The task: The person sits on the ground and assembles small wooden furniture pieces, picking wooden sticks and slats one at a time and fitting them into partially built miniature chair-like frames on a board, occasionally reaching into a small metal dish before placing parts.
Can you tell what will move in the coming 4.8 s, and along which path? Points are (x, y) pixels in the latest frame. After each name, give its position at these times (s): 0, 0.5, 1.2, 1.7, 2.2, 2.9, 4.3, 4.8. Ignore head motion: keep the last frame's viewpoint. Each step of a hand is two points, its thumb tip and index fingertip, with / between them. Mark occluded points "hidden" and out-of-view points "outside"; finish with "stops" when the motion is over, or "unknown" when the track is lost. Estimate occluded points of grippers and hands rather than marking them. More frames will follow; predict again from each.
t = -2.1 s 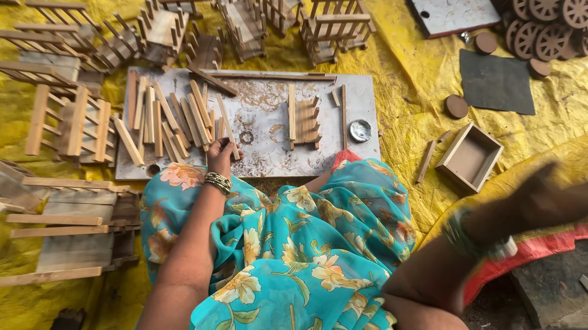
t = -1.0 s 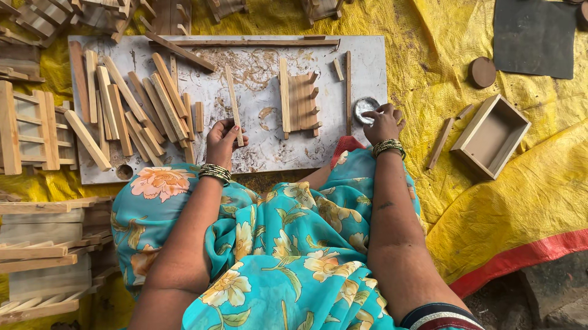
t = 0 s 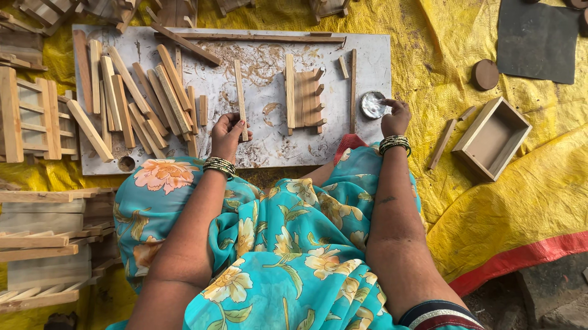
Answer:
right hand: (390, 116)/(381, 97) (390, 117)/(378, 102) (350, 92)/(333, 80) (344, 97)/(327, 88) (346, 95)/(328, 86) (350, 95)/(334, 89) (350, 112)/(330, 101) (348, 113)/(328, 105)

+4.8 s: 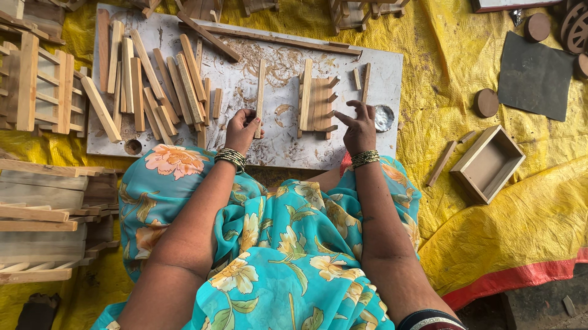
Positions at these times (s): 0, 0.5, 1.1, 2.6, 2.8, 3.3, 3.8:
right hand: (353, 125)/(335, 115) (356, 122)/(338, 112) (362, 132)/(342, 123) (354, 140)/(335, 122) (352, 148)/(335, 119) (357, 145)/(339, 120) (399, 124)/(384, 108)

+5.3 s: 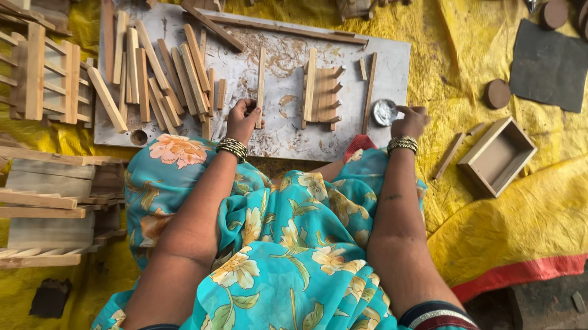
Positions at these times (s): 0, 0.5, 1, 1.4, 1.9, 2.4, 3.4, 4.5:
light wooden stick: (261, 87) (260, 84) (260, 88) (263, 89) (287, 81) (279, 76) (260, 64) (285, 73)
partly built miniature wooden frame with pegs: (322, 93) (322, 93) (322, 93) (322, 93) (322, 93) (308, 87) (292, 75) (292, 75)
left hand: (261, 105)/(260, 104) (260, 105)/(259, 103) (260, 107)/(259, 105) (264, 106)/(264, 105) (293, 97)/(294, 95) (285, 92)/(286, 90) (263, 95)/(256, 90) (285, 100)/(274, 92)
right hand: (404, 119)/(394, 106) (370, 126)/(348, 117) (362, 127)/(344, 122) (365, 118)/(357, 101) (337, 116)/(349, 83) (327, 118)/(336, 86) (351, 87)/(357, 64) (339, 75)/(342, 56)

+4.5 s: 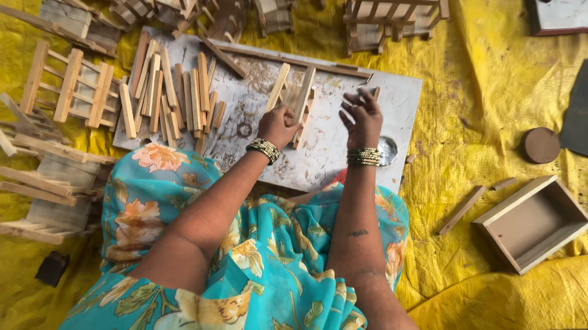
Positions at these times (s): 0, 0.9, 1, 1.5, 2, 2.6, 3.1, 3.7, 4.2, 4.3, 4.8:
light wooden stick: (302, 101) (308, 106) (308, 108) (308, 105) (308, 107) stops
left hand: (299, 127)/(290, 119) (306, 131)/(296, 122) (306, 131)/(296, 122) (307, 130)/(296, 121) (306, 133)/(296, 124) (307, 134)/(297, 126) (307, 134)/(298, 125) (309, 134)/(298, 126) (307, 128)/(294, 120) (295, 116)/(286, 112) (264, 104)/(268, 101)
right hand: (355, 107)/(361, 89) (362, 111)/(370, 93) (362, 111)/(369, 94) (360, 112)/(363, 95) (358, 113)/(362, 96) (357, 114)/(361, 97) (359, 114)/(361, 98) (361, 113)/(363, 97) (364, 115)/(367, 98) (363, 116)/(370, 99) (358, 111)/(370, 102)

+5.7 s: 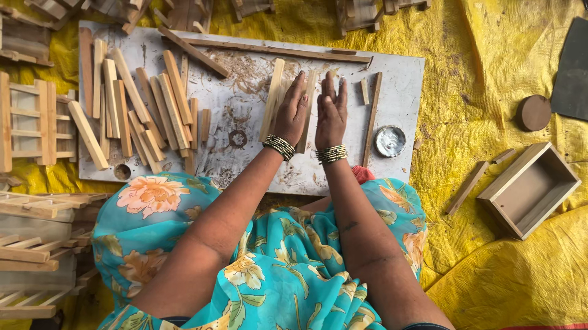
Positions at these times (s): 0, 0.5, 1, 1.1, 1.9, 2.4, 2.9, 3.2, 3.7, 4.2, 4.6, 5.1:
left hand: (305, 98)/(301, 73) (302, 102)/(298, 76) (305, 103)/(303, 78) (305, 104)/(303, 78) (305, 103)/(303, 79) (306, 103)/(304, 79) (310, 137)/(298, 93) (302, 151)/(302, 92) (299, 148)/(299, 90) (300, 149)/(297, 89) (298, 149)/(296, 87) (296, 149)/(309, 89)
right hand: (328, 101)/(344, 79) (316, 104)/(334, 80) (317, 103)/(337, 81) (317, 101)/(336, 80) (311, 101)/(335, 80) stops

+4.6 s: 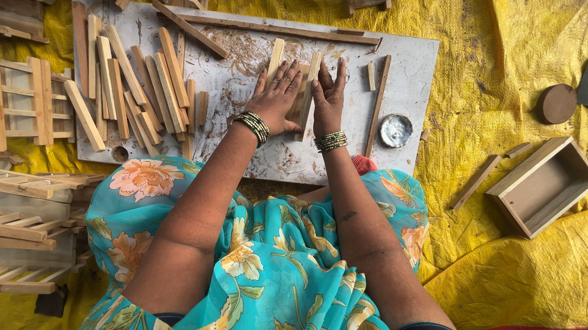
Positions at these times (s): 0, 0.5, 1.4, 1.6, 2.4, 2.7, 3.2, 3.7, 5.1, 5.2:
light wooden stick: (309, 95) (308, 95) (305, 96) (305, 96) (305, 97) (304, 98) (304, 97) (304, 95) (321, 83) (321, 83)
left hand: (301, 134)/(301, 69) (299, 134)/(314, 72) (295, 136)/(312, 71) (296, 136)/(313, 71) (297, 137)/(313, 72) (296, 137)/(312, 72) (297, 136)/(313, 70) (296, 136)/(313, 71) (257, 92)/(262, 89) (253, 89)/(257, 87)
right hand: (314, 83)/(343, 60) (314, 83)/(343, 61) (311, 83)/(340, 61) (312, 83)/(341, 62) (311, 84)/(340, 62) (311, 83)/(339, 62) (311, 82)/(339, 61) (311, 82)/(340, 59) (319, 120)/(351, 94) (310, 121)/(346, 93)

